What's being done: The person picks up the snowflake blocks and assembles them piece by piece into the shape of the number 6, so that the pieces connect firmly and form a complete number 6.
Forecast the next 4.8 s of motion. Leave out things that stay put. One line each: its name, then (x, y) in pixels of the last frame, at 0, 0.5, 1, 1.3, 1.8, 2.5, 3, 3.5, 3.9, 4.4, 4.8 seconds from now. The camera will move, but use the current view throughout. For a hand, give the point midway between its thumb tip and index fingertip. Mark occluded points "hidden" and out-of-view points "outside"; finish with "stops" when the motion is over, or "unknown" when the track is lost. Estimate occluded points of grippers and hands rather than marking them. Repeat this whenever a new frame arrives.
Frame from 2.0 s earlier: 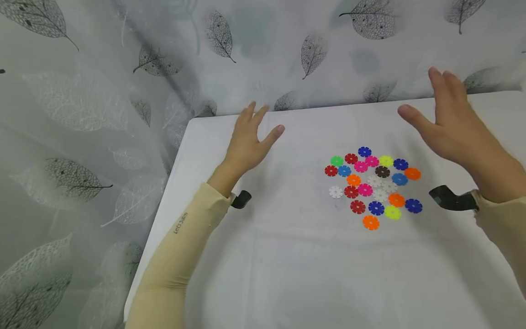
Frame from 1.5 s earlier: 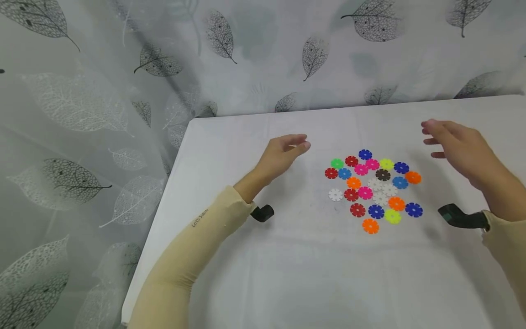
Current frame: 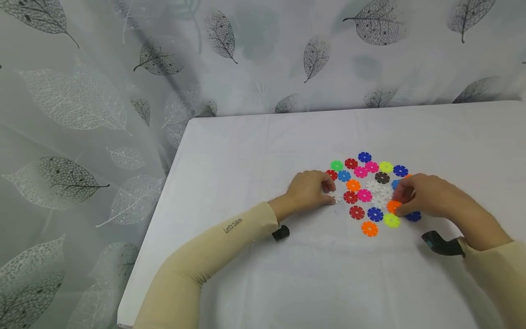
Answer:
white snowflake block: (335, 196) (321, 178) (323, 175) (325, 175) (325, 178) (327, 174) (325, 177) (323, 184) (317, 187) hidden hidden
orange snowflake block: (394, 207) (378, 197) (344, 169) (339, 165) (334, 167) (335, 164) (331, 167) (330, 172) (324, 171) (317, 169) (315, 170)
left hand: (337, 197) (328, 182) (326, 175) (328, 173) (328, 176) (331, 173) (328, 176) (335, 177) (330, 176) (321, 172) (320, 172)
right hand: (399, 209) (382, 199) (349, 170) (346, 164) (340, 166) (341, 165) (338, 170) (338, 174) (347, 154) (384, 136) (377, 165)

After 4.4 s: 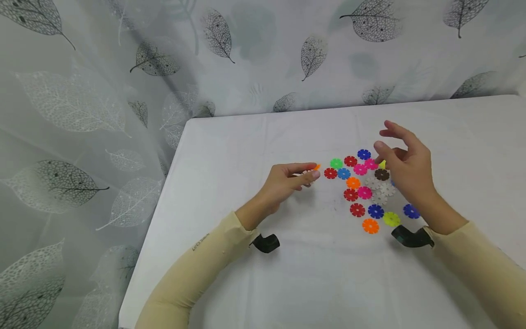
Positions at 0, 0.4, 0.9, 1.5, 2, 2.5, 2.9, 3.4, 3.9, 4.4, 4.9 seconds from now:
orange snowflake block: (316, 167) (315, 168) (317, 171) (316, 170) (321, 175) (324, 177) (324, 180) (325, 181) (323, 178) stops
white snowflake block: (372, 184) (372, 184) (372, 184) (372, 182) (345, 169) (334, 169) (331, 170) (330, 170) (330, 171) (329, 171) (325, 172)
left hand: (321, 170) (320, 170) (322, 173) (321, 173) (327, 178) (328, 181) (329, 182) (330, 182) (329, 180) (329, 179) (329, 175)
right hand: (383, 133) (376, 162) (374, 185) (374, 185) (349, 166) (339, 166) (336, 166) stops

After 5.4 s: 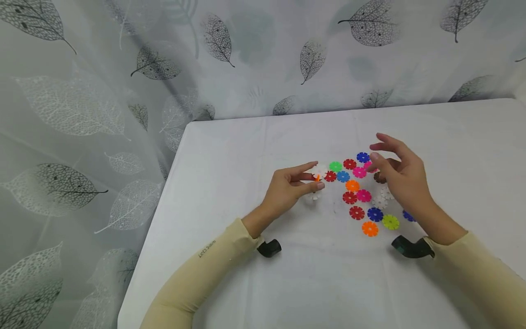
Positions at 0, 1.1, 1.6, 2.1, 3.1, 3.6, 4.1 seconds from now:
orange snowflake block: (411, 180) (411, 180) (408, 179) (401, 173) (344, 173) (338, 172) (337, 174)
right hand: (377, 145) (418, 172) (416, 181) (408, 173) (352, 174) (347, 174) (346, 178)

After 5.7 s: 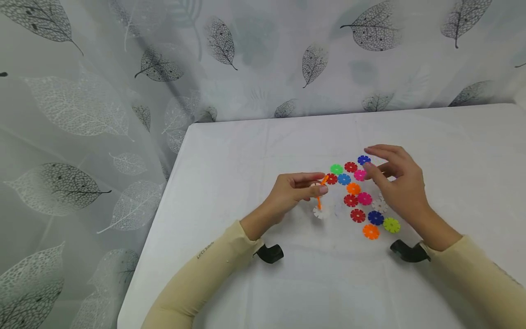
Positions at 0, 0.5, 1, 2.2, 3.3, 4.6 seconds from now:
white snowflake block: hidden hidden hidden (315, 190) (318, 193) (324, 196)
brown snowflake block: (379, 180) (379, 180) (379, 180) (379, 182) (342, 178) (335, 173)
right hand: (368, 159) (403, 143) (388, 174) (383, 183) (350, 176) (343, 174)

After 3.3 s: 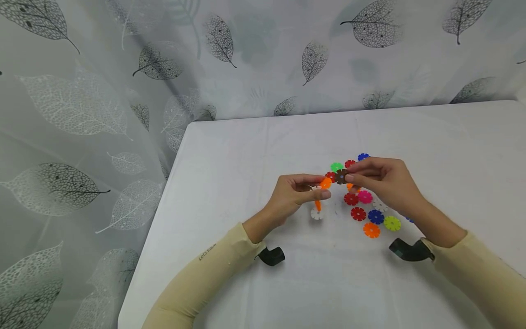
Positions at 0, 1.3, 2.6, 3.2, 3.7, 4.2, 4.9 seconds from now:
white snowflake block: (318, 213) (327, 212) (322, 212) (324, 212) (320, 205) (316, 199) (312, 195)
orange snowflake block: (318, 206) (326, 207) (322, 203) (321, 203) (316, 196) (310, 191) (307, 187)
white snowflake block: (318, 192) (324, 195) hidden hidden hidden (307, 180) hidden
orange snowflake block: (325, 184) (329, 187) (328, 183) (322, 179) (316, 171) hidden hidden
brown snowflake block: (342, 176) (336, 172) (334, 172) (326, 170) (317, 165) (307, 159) (304, 156)
left hand: (329, 186) (334, 189) (336, 183) (330, 176) (321, 165) (310, 157) (307, 154)
right hand: (351, 175) (343, 173) (343, 177) (339, 174) (374, 156) (403, 148) (397, 187)

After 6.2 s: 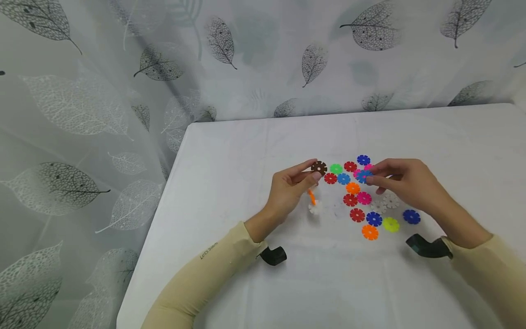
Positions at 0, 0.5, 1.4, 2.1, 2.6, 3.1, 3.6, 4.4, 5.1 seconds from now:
white snowflake block: (315, 207) (325, 217) (334, 222) (332, 218) (335, 224) (334, 226) (340, 230) (327, 209) (346, 192)
orange snowflake block: (312, 197) (322, 208) (328, 211) (327, 208) (330, 214) (328, 215) (333, 223) (318, 202) (333, 191)
white snowflake block: (313, 187) (321, 197) (323, 200) (325, 198) (327, 203) (326, 205) (326, 214) (311, 195) (322, 189)
orange snowflake block: hidden hidden (326, 193) hidden hidden (326, 198) (325, 205) (307, 188) (316, 183)
brown snowflake block: (319, 168) (327, 174) (330, 177) (330, 174) (331, 178) (330, 180) hidden hidden hidden
light blue snowflake block: (365, 176) (345, 172) (341, 167) (343, 169) (341, 173) (339, 176) (339, 181) (314, 164) (310, 160)
left hand: (320, 168) (329, 175) (335, 177) (333, 175) (336, 179) (335, 182) (340, 184) (319, 165) (315, 163)
right hand: (371, 178) (354, 173) (350, 167) (348, 171) (348, 175) (346, 177) (344, 184) (394, 142) (420, 141)

